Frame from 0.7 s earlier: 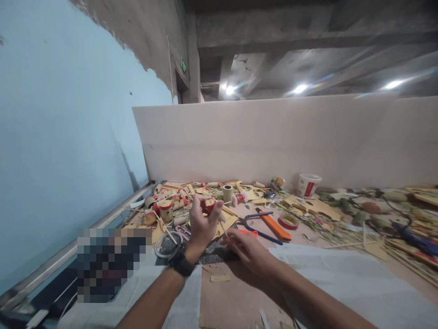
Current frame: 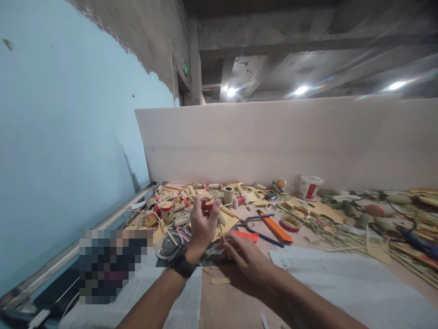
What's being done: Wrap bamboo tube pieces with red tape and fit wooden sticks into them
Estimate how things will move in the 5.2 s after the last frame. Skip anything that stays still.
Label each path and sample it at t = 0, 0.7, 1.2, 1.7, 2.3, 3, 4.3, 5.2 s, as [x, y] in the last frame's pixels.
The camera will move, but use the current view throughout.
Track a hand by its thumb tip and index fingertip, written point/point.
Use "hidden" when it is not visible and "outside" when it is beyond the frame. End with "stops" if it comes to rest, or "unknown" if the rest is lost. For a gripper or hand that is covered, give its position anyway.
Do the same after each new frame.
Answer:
left hand: [217, 201]/[211, 202] [219, 202]/[208, 203] [219, 204]/[208, 204] [221, 204]/[208, 204] [220, 207]/[209, 205] [219, 204]/[208, 203] [227, 202]/[222, 212] [212, 203]/[214, 207]

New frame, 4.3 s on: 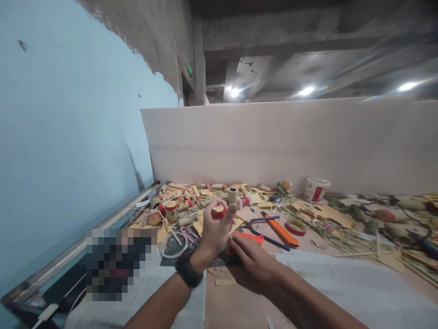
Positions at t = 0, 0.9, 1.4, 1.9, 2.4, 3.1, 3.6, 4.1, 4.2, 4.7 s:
bamboo tube with red tape: [218, 213] [216, 217] [214, 214] [213, 210] [216, 207] [210, 210] [212, 211] [208, 211] [210, 211] [212, 208]
thin wooden stick: [230, 237] [225, 239] [225, 238] [224, 236] [224, 234] [220, 234] [220, 235] [227, 230] [228, 230] [226, 236]
left hand: [234, 203]/[227, 213] [218, 204]/[220, 208] [214, 201]/[219, 207] [211, 193]/[216, 205] [211, 190]/[217, 199] [202, 193]/[211, 201] [208, 197]/[212, 203] [202, 200]/[218, 209] [204, 197]/[218, 206] [203, 191]/[210, 195]
right hand: [231, 241]/[232, 255] [228, 246]/[228, 262] [227, 245]/[228, 260] [226, 245]/[218, 249] [225, 241]/[216, 246] [224, 239]/[215, 246] [224, 241]/[217, 250] [234, 238]/[232, 247] [235, 238]/[236, 248] [230, 243]/[233, 258]

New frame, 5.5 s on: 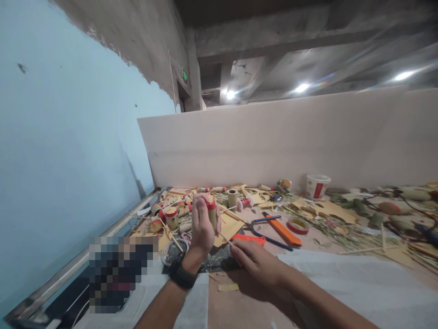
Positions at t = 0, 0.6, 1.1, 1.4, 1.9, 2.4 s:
bamboo tube with red tape: [211, 211] [212, 218] [214, 220] [212, 222] [206, 218] [215, 217]
thin wooden stick: [227, 239] [228, 241] [228, 240] [229, 241] [232, 240] [236, 263]
left hand: [202, 197]/[210, 204] [202, 200]/[211, 204] [207, 203]/[217, 207] [204, 205]/[221, 228] [209, 211]/[212, 227] [208, 204]/[220, 221]
right hand: [232, 248]/[237, 262] [232, 248]/[237, 262] [232, 248]/[238, 261] [233, 246]/[238, 259] [240, 242]/[245, 254] [237, 233]/[231, 230]

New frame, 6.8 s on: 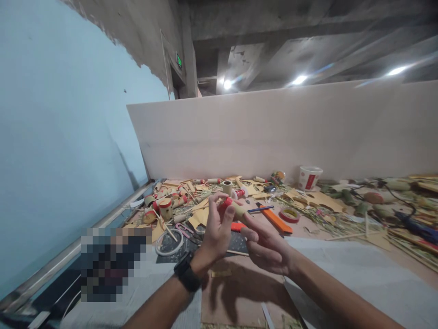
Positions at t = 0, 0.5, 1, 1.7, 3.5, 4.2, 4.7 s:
bamboo tube with red tape: [231, 207] [194, 195] [213, 217] [215, 226] [237, 235] [226, 233] [234, 234]
thin wooden stick: [239, 253] [239, 253] [225, 242] [227, 229] hidden hidden hidden
left hand: [230, 203]/[226, 199] [196, 190]/[194, 191] [227, 222]/[218, 207] [224, 227]/[224, 230] [239, 243]/[246, 242] [230, 231]/[234, 239] [233, 229]/[242, 239]
right hand: [243, 215]/[252, 242] [228, 237]/[227, 235] [231, 244]/[234, 250] [228, 222]/[230, 235] [236, 215]/[233, 226] [236, 222]/[229, 224] [237, 228]/[237, 240]

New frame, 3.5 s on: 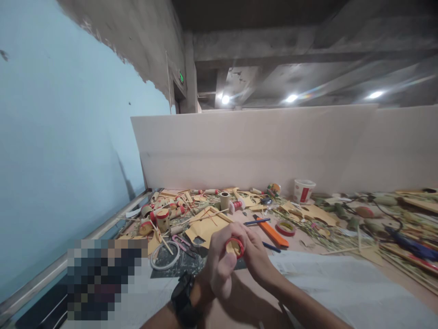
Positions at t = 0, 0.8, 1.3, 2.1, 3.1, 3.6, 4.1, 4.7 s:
bamboo tube with red tape: [235, 247] [224, 244] [232, 246] [249, 258] [233, 238] [234, 239] [217, 225] [220, 222]
left hand: [237, 254]/[244, 254] [228, 242]/[232, 251] [231, 240]/[240, 251] [247, 250]/[254, 268] [223, 221]/[232, 232] [227, 222]/[239, 244] [217, 224]/[218, 222] [212, 206]/[220, 220]
right hand: [234, 226]/[230, 238] [233, 234]/[226, 236] [234, 240]/[235, 253] unknown

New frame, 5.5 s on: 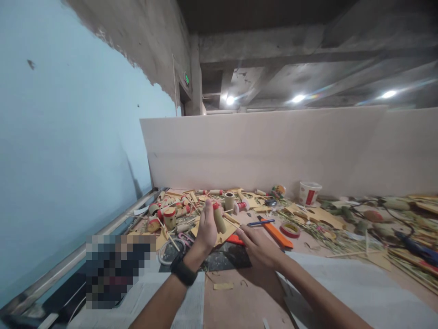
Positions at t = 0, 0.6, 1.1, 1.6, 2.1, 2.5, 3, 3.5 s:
bamboo tube with red tape: [218, 218] [204, 217] [202, 216] [223, 222] [224, 218] [220, 215] stops
thin wooden stick: [233, 222] [221, 233] [219, 235] [237, 225] [237, 226] [237, 226] hidden hidden
left hand: [210, 199]/[217, 210] [200, 207]/[202, 213] [193, 206]/[198, 212] [210, 208]/[213, 211] [230, 216]/[224, 210] [224, 211]/[220, 208] [221, 212]/[218, 207] [221, 210]/[217, 212]
right hand: [237, 231]/[240, 242] [227, 243]/[227, 254] [226, 240]/[226, 254] [234, 231]/[229, 238] [237, 232]/[228, 234] [238, 232]/[231, 239] [233, 233]/[224, 233] [232, 235]/[223, 238]

